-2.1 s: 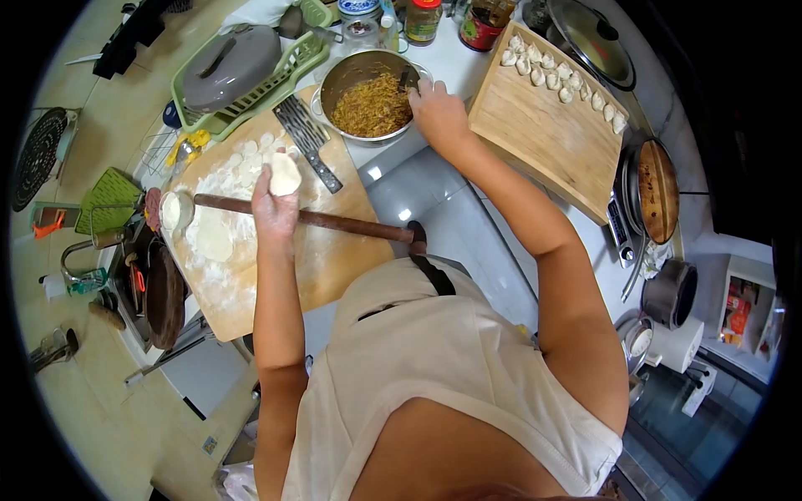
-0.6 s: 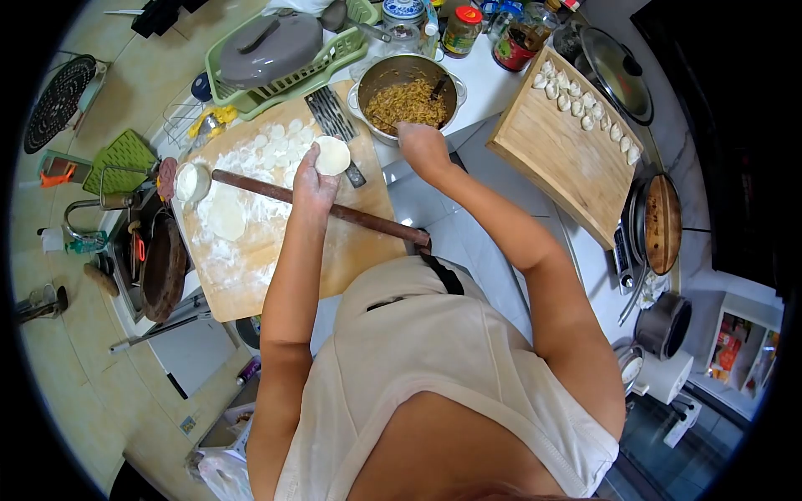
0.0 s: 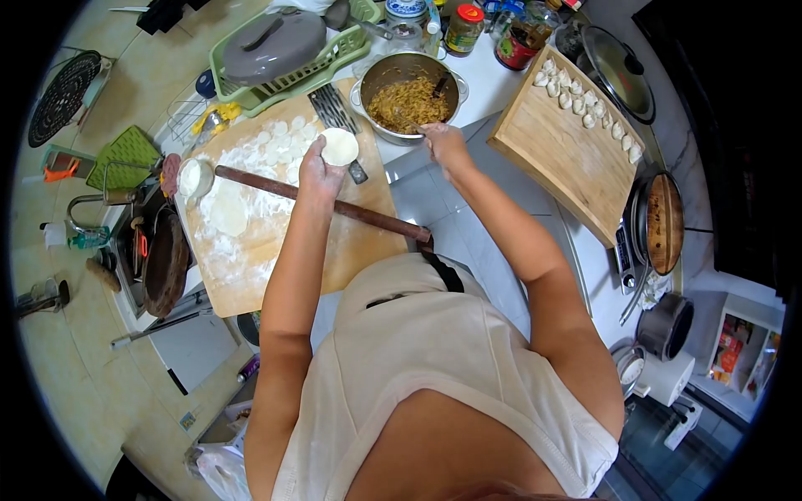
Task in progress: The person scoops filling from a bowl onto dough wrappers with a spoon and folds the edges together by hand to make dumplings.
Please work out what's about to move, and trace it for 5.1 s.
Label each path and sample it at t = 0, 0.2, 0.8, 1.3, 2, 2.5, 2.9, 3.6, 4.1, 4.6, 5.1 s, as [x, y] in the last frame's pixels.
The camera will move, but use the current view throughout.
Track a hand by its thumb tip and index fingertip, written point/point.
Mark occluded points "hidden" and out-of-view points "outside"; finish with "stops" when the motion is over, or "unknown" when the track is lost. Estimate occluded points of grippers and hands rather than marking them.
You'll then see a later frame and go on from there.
metal spoon: [414, 125] [410, 130] [428, 125] [432, 123] [400, 127] [404, 123] [397, 121] [402, 110] [397, 119] [393, 123] [389, 130]
round dough wrapper: [338, 147] [341, 149] [352, 135] [353, 136] [379, 126] [372, 128] [371, 125] [361, 118] [368, 113] [372, 113] [373, 116]
left hand: [321, 138]/[334, 130] [322, 139]/[335, 132] [334, 125]/[348, 120] [337, 126]/[349, 120] [351, 106]/[377, 100] [358, 111]/[373, 107] [355, 111]/[370, 107] [339, 108]/[357, 98] [347, 105]/[364, 91] stops
right hand: [429, 127]/[429, 127] [418, 144]/[421, 139] [444, 136]/[437, 132] [449, 137]/[442, 135] [437, 148]/[421, 131] [444, 141]/[425, 123] [437, 141]/[418, 123] [440, 148]/[431, 123] [427, 161]/[424, 131] [421, 166]/[417, 136] [418, 170]/[412, 138]

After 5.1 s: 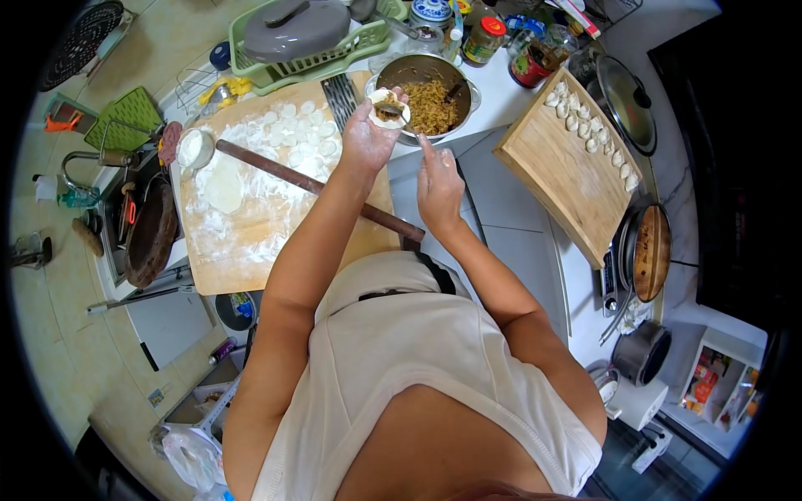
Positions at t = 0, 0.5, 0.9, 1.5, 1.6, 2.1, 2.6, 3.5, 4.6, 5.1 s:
metal spoon: [406, 125] [400, 129] [425, 112] [439, 123] stops
round dough wrapper: [388, 110] [383, 109] [382, 112] [392, 121] [395, 121] [398, 122] [394, 134] [407, 134] [379, 137] [381, 144]
left hand: [366, 100]/[386, 89] [363, 100]/[380, 89] [362, 99]/[380, 91] [376, 106]/[398, 102] [381, 107]/[403, 102] [385, 110]/[405, 106] [365, 99]/[407, 106] [403, 155]/[394, 119] [357, 113]/[395, 93] [359, 120]/[404, 104]
right hand: [426, 169]/[426, 137] [421, 175]/[418, 143] [442, 155]/[444, 126] [424, 136]/[424, 126] [421, 140]/[417, 131] [414, 133]/[418, 126] [410, 125]/[416, 121] [425, 123]/[426, 121] [399, 161]/[410, 136] [395, 164]/[417, 132]

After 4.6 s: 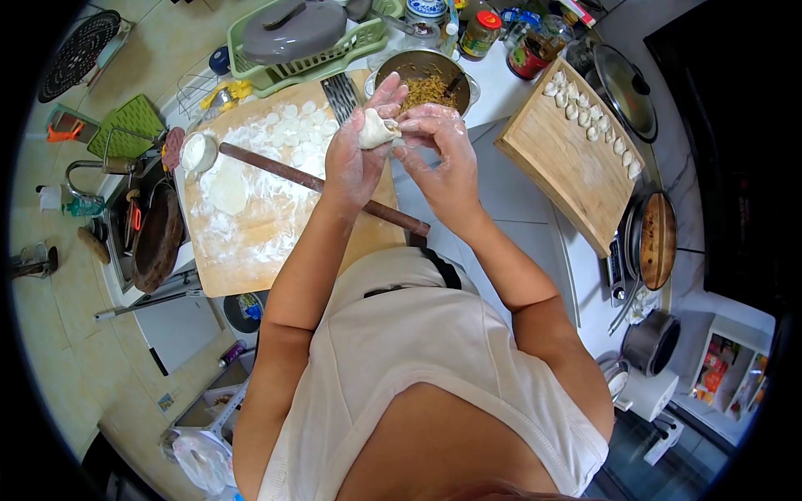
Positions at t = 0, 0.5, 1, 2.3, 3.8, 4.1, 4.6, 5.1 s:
round dough wrapper: [378, 129] [380, 135] [390, 150] hidden [328, 161] [325, 164] [322, 169] [303, 157]
left hand: [357, 106]/[393, 86] [358, 112]/[401, 96] [370, 124]/[404, 90] [412, 180]/[422, 134] [292, 125]/[327, 113] [290, 128]/[327, 122] [289, 141]/[329, 140] [247, 203]/[271, 192]
right hand: [400, 151]/[409, 127] [396, 154]/[416, 122] [401, 163]/[391, 114] [396, 185]/[396, 158] [339, 169]/[325, 152] [328, 174]/[322, 164] [319, 167]/[318, 157] [297, 157]/[302, 154]

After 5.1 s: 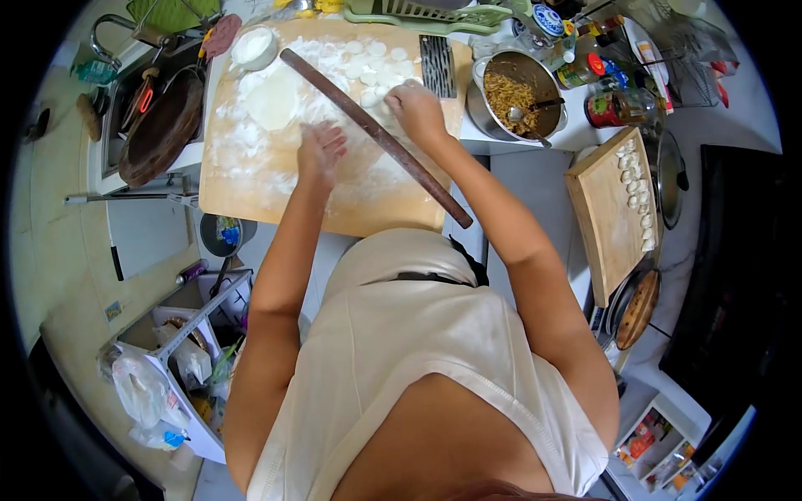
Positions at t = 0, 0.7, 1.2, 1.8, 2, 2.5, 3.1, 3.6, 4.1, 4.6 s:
metal spoon: [529, 128] [529, 128] [529, 128] [529, 128] [529, 128] [529, 128] [534, 119] [516, 115] [510, 114] [504, 113]
round dough wrapper: [392, 103] [560, 150] [640, 190] [643, 225] [642, 224] [642, 218] stops
round dough wrapper: [272, 105] [272, 105] [272, 105] [272, 105] [272, 105] [272, 105] [272, 111] [301, 137] [316, 173] [323, 131]
left hand: [304, 124]/[330, 122] [274, 134]/[281, 140] [263, 114]/[261, 120] [264, 115]/[260, 121] [262, 115]/[259, 120] [258, 117]/[257, 122] [270, 112]/[268, 113] [297, 133]/[292, 125] [312, 162]/[312, 162] [303, 134]/[312, 127]
right hand: [388, 100]/[393, 100] [373, 132]/[373, 132] [644, 188]/[644, 190] [646, 213]/[645, 219] [645, 219]/[645, 217] [623, 167]/[626, 164] [552, 128]/[550, 129] [526, 118]/[524, 121] [523, 113]/[520, 117] [517, 120]/[515, 122]

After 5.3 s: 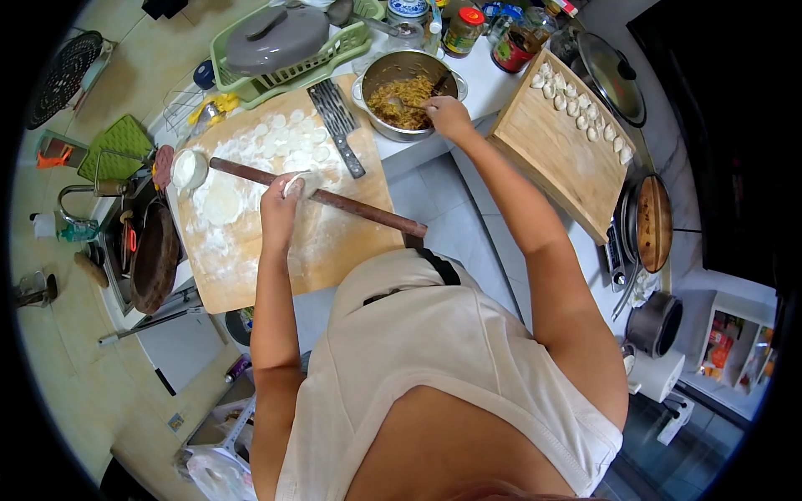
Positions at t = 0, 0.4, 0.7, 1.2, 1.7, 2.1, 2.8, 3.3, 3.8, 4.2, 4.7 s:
metal spoon: [411, 105] [407, 120] [419, 109] [417, 99] [397, 115] [395, 122] [398, 104] [402, 100] [399, 113] [433, 103] [412, 102]
round dough wrapper: [299, 184] [283, 166] [310, 150] [352, 120] [372, 122] [369, 122] [363, 118] [367, 109] [372, 109] [372, 116] [353, 131]
left hand: [297, 183]/[296, 175] [273, 166]/[273, 157] [292, 145]/[301, 133] [332, 110]/[346, 103] [335, 103]/[371, 105] [345, 97]/[375, 98] [338, 102]/[360, 95] [348, 99]/[363, 92] [346, 96]/[367, 87] [343, 98]/[368, 92] [326, 114]/[346, 110]
right hand: [430, 109]/[427, 110] [423, 116]/[424, 122] [438, 110]/[433, 115] [445, 108]/[435, 109] [434, 132]/[423, 116] [435, 138]/[415, 123] [434, 133]/[427, 113] [434, 136]/[425, 110] [432, 143]/[422, 120] [451, 113]/[449, 102] [418, 108]/[417, 106]

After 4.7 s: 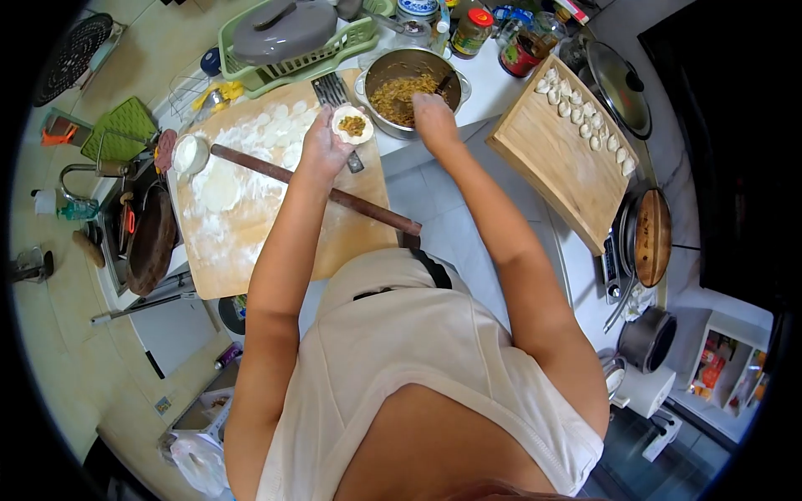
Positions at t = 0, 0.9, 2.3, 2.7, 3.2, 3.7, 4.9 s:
metal spoon: [415, 100] [416, 95] [383, 121] [372, 107] [427, 81] [437, 63] [434, 77]
round dough wrapper: [352, 125] [351, 124] [356, 118] [352, 117] [354, 119] [358, 131] [374, 135]
left hand: [326, 107]/[347, 104] [327, 108]/[345, 106] [330, 97]/[359, 100] [322, 97]/[348, 94] [322, 103]/[348, 98] [329, 112]/[358, 108] [341, 108]/[380, 112]
right hand: [419, 106]/[418, 104] [442, 103]/[437, 99] [436, 133]/[416, 121] [424, 135]/[416, 116] [457, 82]/[450, 77] [437, 49]/[440, 53] [399, 141]/[396, 128]

